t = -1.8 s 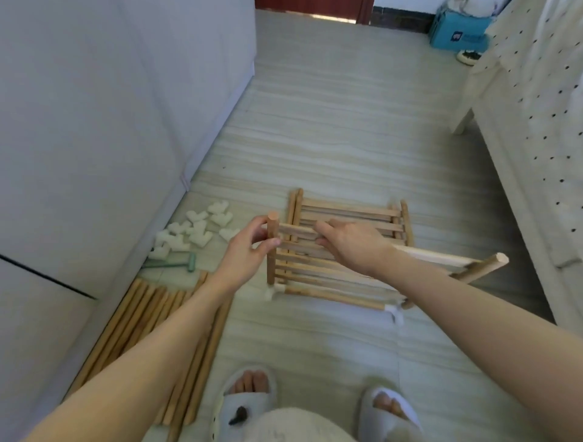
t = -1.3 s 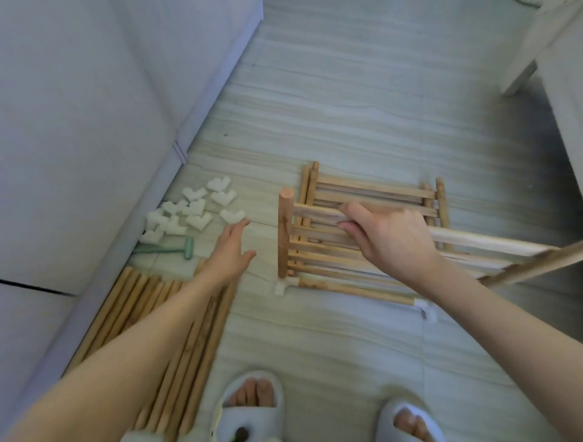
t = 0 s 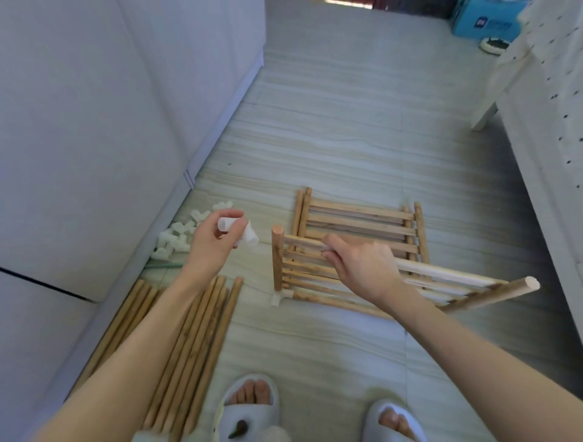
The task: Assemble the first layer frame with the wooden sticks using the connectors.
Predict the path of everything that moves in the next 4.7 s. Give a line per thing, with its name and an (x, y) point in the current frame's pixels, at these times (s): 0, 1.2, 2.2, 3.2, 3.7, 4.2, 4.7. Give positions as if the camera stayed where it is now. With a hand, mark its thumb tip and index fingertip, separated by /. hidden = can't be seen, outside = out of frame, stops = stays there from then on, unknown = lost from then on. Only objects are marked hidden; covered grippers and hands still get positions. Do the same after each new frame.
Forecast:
slatted wooden rack panel: (364, 283) (365, 287) (366, 289) (370, 291) (368, 292) (366, 294) (372, 298)
white plastic corner connector: (239, 229) (265, 218) (275, 215) (293, 228) (294, 232) (289, 238) (290, 242)
left hand: (242, 217)/(243, 213) (262, 195)/(279, 194) (285, 224)/(298, 196) (283, 217)/(298, 219) (299, 197)/(299, 225) (275, 215)/(294, 220) (281, 230)/(287, 237)
right hand: (326, 248)/(331, 249) (324, 257)/(328, 256) (325, 252)/(327, 251) (327, 253)/(335, 252) (330, 263)/(340, 265) stops

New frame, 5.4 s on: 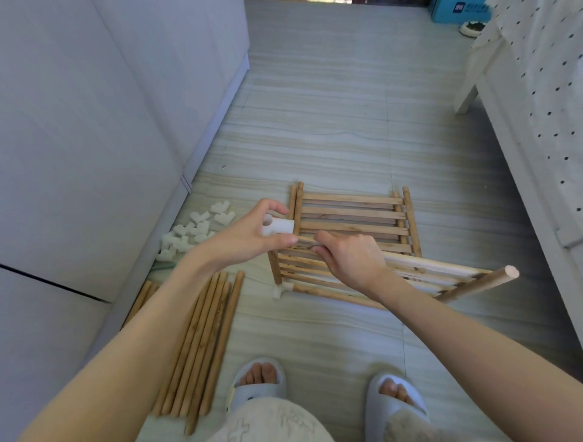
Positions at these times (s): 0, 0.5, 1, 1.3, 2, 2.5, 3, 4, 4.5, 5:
slatted wooden rack panel: (360, 273) (359, 273) (352, 269) (348, 266) (358, 277) (363, 280) (365, 283) stops
white plastic corner connector: (276, 225) (277, 227) (273, 224) (273, 224) (272, 229) (288, 232) (286, 229) (283, 237) stops
round wooden stick: (223, 342) (223, 342) (223, 342) (230, 326) (241, 210) (267, 202) (416, 250) (420, 256) (431, 248) (426, 253)
left hand: (298, 233)/(292, 215) (279, 242)/(289, 216) (238, 288)/(236, 292) (232, 316)/(230, 312) (231, 171)/(238, 178) (280, 203)/(281, 202) (272, 204)/(288, 212) (268, 208)/(288, 222) stops
right hand: (315, 244)/(326, 248) (314, 243)/(323, 247) (315, 241)/(326, 245) (315, 242)/(325, 245) (312, 231)/(314, 232) (309, 233)/(306, 230) (404, 238)/(409, 240) (408, 248)/(410, 238) (414, 241)/(421, 233) (403, 247)/(412, 238)

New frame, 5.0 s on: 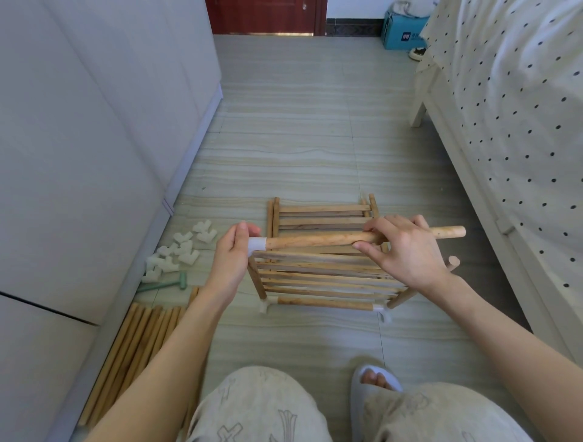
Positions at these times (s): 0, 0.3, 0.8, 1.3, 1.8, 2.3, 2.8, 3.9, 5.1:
slatted wooden rack panel: (330, 278) (328, 276) (325, 273) (325, 265) (325, 242) (316, 238) (325, 266) (337, 290) (352, 296)
white plastic corner connector: (256, 244) (257, 247) (260, 241) (259, 233) (263, 189) (261, 191) (252, 236) hidden (246, 253)
round wooden stick: (360, 238) (355, 242) (350, 237) (342, 227) (337, 182) (327, 182) (347, 219) (360, 252) (365, 258)
white plastic corner connector: (189, 258) (189, 258) (189, 258) (189, 258) (189, 258) (198, 259) (216, 207) (342, 227) (494, 261)
left hand: (240, 222)/(258, 231) (238, 225)/(257, 238) (240, 219)/(257, 230) (244, 211)/(261, 224) (190, 277)/(188, 259) (200, 262)/(200, 259) (191, 194)/(200, 190) (290, 231)/(297, 219) (335, 252)/(328, 240)
right hand: (355, 240)/(365, 233) (345, 241)/(350, 238) (330, 234)/(335, 234) (308, 269)/(301, 243) (303, 213)/(297, 206) (297, 211)/(293, 207) (308, 252)/(299, 241) (340, 231)/(334, 213) (493, 251)/(486, 243)

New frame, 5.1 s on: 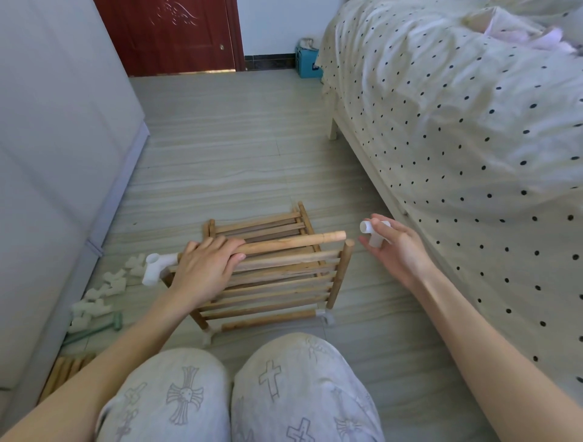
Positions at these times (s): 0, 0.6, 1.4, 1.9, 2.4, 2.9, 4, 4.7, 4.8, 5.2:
slatted wooden rack panel: (269, 287) (267, 289) (268, 290) (265, 283) (250, 263) (257, 292) (262, 308) (262, 293) (259, 291) (261, 288)
white plastic corner connector: (158, 266) (157, 267) (153, 266) (144, 263) (157, 303) (172, 348) hidden (198, 338) stops
round wooden stick: (262, 247) (262, 247) (257, 244) (244, 238) (208, 220) (168, 305) (190, 331) (192, 321) (193, 320) (195, 317)
white plastic corner connector: (374, 231) (366, 230) (346, 230) (340, 222) (273, 176) (175, 252) (197, 283) (184, 292) (186, 290) (191, 281)
left hand: (243, 250)/(242, 242) (241, 250)/(244, 239) (233, 246)/(236, 239) (223, 239)/(230, 232) (180, 247)/(189, 239) (176, 221)/(188, 243) (188, 260)/(194, 275) (202, 265)/(236, 260) (206, 265)/(238, 262) (204, 251)/(235, 259)
right hand: (369, 223)/(367, 219) (370, 214)/(363, 223) (357, 212)/(347, 213) (370, 210)/(353, 203) (288, 203)/(285, 194) (206, 256)/(208, 242) (205, 289)/(212, 271) (244, 280)/(280, 274) (246, 274)/(283, 274) (247, 273)/(278, 266)

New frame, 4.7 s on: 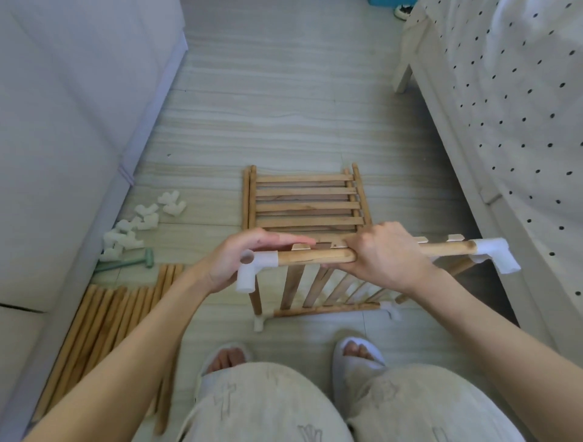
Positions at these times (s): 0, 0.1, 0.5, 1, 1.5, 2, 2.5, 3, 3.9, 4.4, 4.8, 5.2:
slatted wooden rack panel: (342, 283) (339, 279) (338, 274) (289, 225) (301, 261) (294, 254) (288, 256) (285, 251) (291, 244) (327, 194) (341, 233) (325, 249)
white plastic corner connector: (261, 321) (261, 318) (259, 317) (141, 263) (157, 270) hidden hidden hidden hidden (128, 305) (289, 299) (313, 317)
round wooden stick: (255, 299) (256, 298) (255, 292) (241, 200) (284, 204) (300, 224) (294, 227) (289, 221) (280, 196) (220, 116) (238, 249) (216, 293)
white plastic corner connector: (253, 266) (256, 265) (259, 253) (352, 144) (405, 156) (413, 221) hidden hidden (413, 148) outside (178, 195) (138, 241)
left hand: (277, 237)/(317, 237) (280, 237)/(321, 240) (274, 215)/(311, 233) (226, 194)/(252, 214) (244, 260)/(246, 259) (253, 244)/(239, 244) (252, 245)/(237, 247) (247, 243)/(240, 229) (226, 228)/(235, 229) (180, 233)/(205, 226) (158, 237)/(147, 193) (277, 193)/(272, 169)
right hand: (320, 261)/(355, 257) (322, 253)/(363, 260) (318, 250)/(358, 249) (361, 179)/(371, 190) (383, 206)/(379, 214) (383, 255)/(376, 246) (355, 194)/(363, 215) (337, 189)/(365, 225) (428, 198)/(437, 192) (476, 98)/(476, 100) (343, 185)/(357, 166) (317, 195)/(339, 174)

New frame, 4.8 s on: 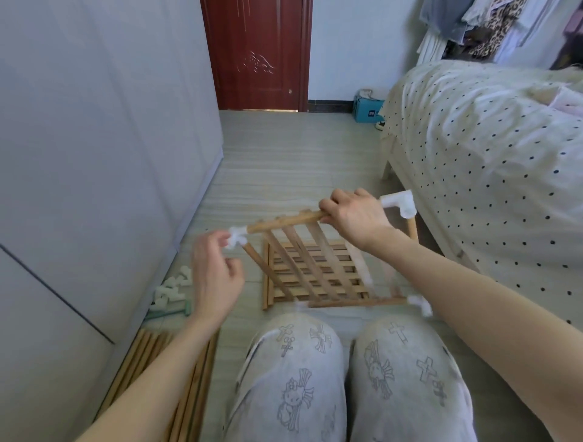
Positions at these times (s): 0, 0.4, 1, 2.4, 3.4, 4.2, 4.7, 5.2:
slatted wooden rack panel: (332, 260) (322, 267) (330, 266) (323, 304) (324, 301) (317, 354) (316, 369) (311, 330)
white plastic corner connector: (302, 306) (318, 317) (344, 335) (369, 330) (372, 336) (366, 291) (362, 307) (351, 272)
round wooden stick: (269, 272) (256, 295) (281, 315) (320, 329) (323, 340) (315, 293) (313, 310) (307, 274)
white plastic corner connector: (236, 238) (216, 261) hidden (273, 330) hidden (262, 291) (262, 308) (263, 272)
left hand: (227, 258)/(226, 233) (292, 235)/(289, 223) (271, 257)/(271, 248) (286, 251)/(274, 275) (254, 279)/(262, 269) (258, 308)/(260, 304) (257, 324)/(259, 320) (259, 288)/(256, 283)
right hand: (332, 231)/(337, 219) (315, 234)/(326, 222) (372, 220)/(377, 221) (352, 282)/(372, 288) (384, 266)/(391, 257) (372, 308)/(370, 315) (368, 323)/(369, 335) (356, 289)/(361, 291)

